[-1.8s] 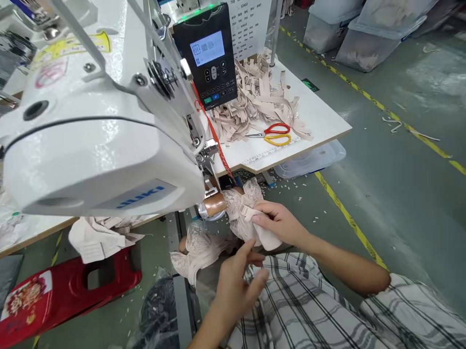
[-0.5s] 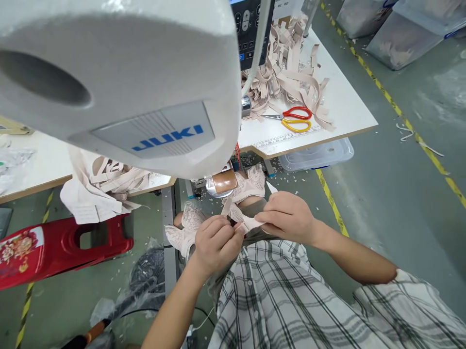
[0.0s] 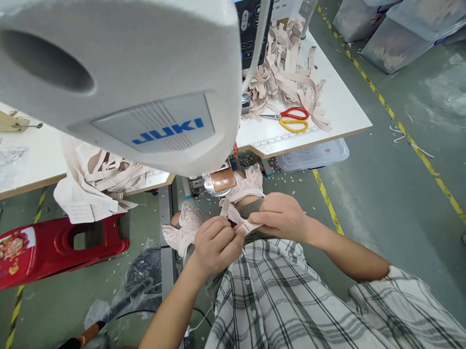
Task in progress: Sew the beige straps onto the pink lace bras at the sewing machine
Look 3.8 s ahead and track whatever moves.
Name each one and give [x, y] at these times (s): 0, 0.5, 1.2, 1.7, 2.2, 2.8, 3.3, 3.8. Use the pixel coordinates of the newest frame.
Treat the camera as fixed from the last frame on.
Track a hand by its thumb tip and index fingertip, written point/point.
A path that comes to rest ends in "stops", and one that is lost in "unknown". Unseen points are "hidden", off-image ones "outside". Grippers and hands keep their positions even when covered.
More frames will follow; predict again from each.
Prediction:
pink lace bra: [243, 199] [242, 198] [250, 222] [251, 186] [225, 195] [283, 222] [274, 205] [266, 213]
beige strap: hidden hidden hidden hidden hidden hidden [313, 60] [268, 140]
right hand: [254, 218]/[253, 223] [251, 221]/[252, 225] [254, 229]/[237, 234] unknown

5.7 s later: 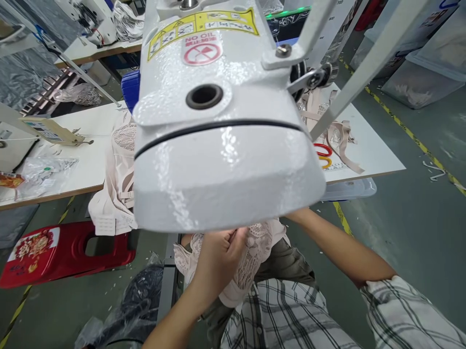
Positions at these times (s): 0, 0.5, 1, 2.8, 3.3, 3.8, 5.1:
pink lace bra: [251, 252] [254, 256] [258, 248] [264, 233] [267, 235] [267, 233] [260, 235]
left hand: [247, 227]/[253, 221] [242, 224]/[248, 218] [243, 226]/[249, 220] [258, 238]/[252, 217] [256, 234]/[254, 213] [247, 235]/[244, 217] [232, 216]/[222, 216]

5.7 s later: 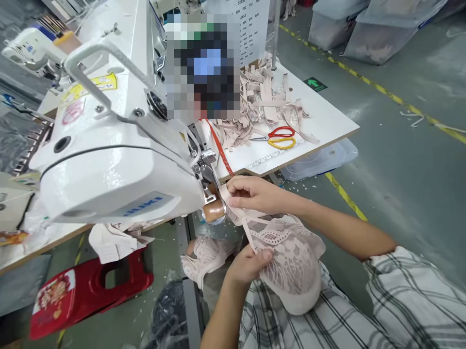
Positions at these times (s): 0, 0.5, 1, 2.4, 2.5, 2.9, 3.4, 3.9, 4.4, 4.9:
pink lace bra: [284, 257] [248, 235] [233, 231] [242, 228] [238, 232] [229, 234] [234, 236] [234, 236] [235, 231] [229, 234]
beige strap: [232, 206] [303, 182] [227, 228] [228, 250] [225, 245] [222, 245] [223, 237] [232, 234] [234, 233] [217, 212]
left hand: [267, 248]/[280, 244] [210, 247]/[209, 254] [221, 239]/[225, 232] [221, 253]/[228, 254] [220, 251]/[225, 253] [218, 239]/[223, 240] [215, 240]/[223, 236] [220, 243]/[226, 243] [222, 238]/[226, 247] [205, 230]/[213, 220]
right hand: [227, 203]/[235, 202] [309, 150]/[323, 161] [236, 235]/[239, 231] [230, 257]/[233, 264] [229, 254]/[230, 262] [221, 248]/[216, 256] [226, 235]/[224, 238] [230, 239]/[232, 246] [230, 240]/[229, 244] [216, 211]/[225, 218]

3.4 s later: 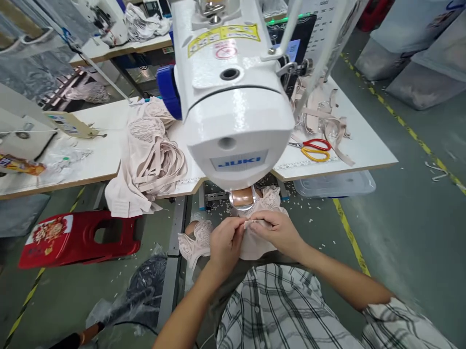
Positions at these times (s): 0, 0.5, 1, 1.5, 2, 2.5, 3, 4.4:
pink lace bra: [261, 225] [264, 225] [263, 221] [258, 222] [252, 219] [256, 217] [261, 211] [259, 209]
beige strap: [249, 223] [261, 222] [262, 223] [250, 198] [248, 196] [252, 199] hidden hidden
left hand: [242, 224]/[248, 222] [250, 227]/[253, 229] [251, 224]/[248, 234] [232, 212]/[244, 204] [229, 208]/[242, 201] [234, 210]/[245, 200] [238, 204]/[244, 196] [236, 208]/[235, 200]
right hand: [253, 222]/[248, 225] [259, 226]/[258, 233] [257, 227]/[255, 231] [249, 197]/[259, 205] [252, 201]/[244, 195] [256, 203]/[251, 188] [253, 187]/[241, 178] [254, 188]/[251, 178]

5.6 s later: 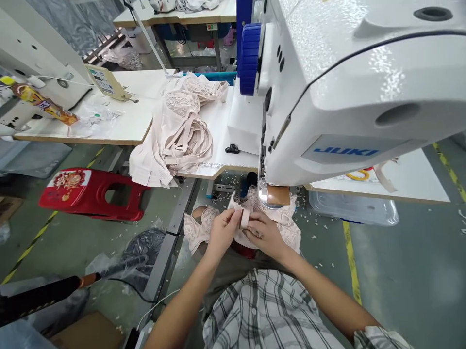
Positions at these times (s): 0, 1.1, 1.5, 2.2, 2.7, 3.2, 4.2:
pink lace bra: [268, 221] [289, 230] [281, 232] [279, 223] [278, 222] [278, 220] [288, 230]
beige strap: [245, 218] [252, 219] [256, 219] [261, 219] [261, 210] [257, 209] hidden
red and yellow scissors: [358, 174] [349, 159] [360, 175] [283, 236] [291, 242] [280, 237] [373, 159]
left hand: [242, 211]/[242, 223] [260, 216]/[250, 230] [258, 213]/[257, 225] [262, 216]/[264, 223] [259, 208]/[256, 221] [257, 210]/[254, 220] [272, 227]/[271, 230]
right hand: [247, 227]/[244, 228] [354, 162]/[349, 152] [354, 172]/[362, 177] [283, 241]/[281, 227] [290, 250]/[285, 232] [276, 242]/[271, 228] [307, 224]/[297, 220]

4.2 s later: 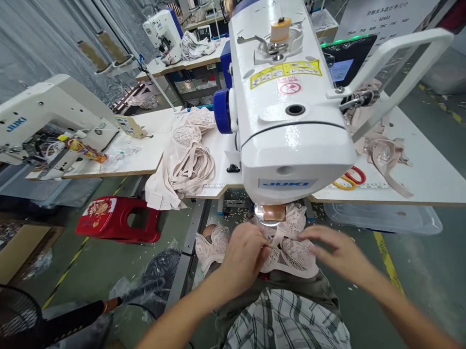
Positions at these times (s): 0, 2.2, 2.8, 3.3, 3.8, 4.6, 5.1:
pink lace bra: [285, 249] [289, 231] [279, 228] [285, 228] [282, 229] [296, 250] [296, 249]
left hand: [267, 246]/[268, 249] [264, 217]/[263, 211] [259, 213]/[263, 215] [264, 215]/[270, 218] [264, 216]/[269, 216] [274, 257]/[277, 261] [255, 244]/[255, 244]

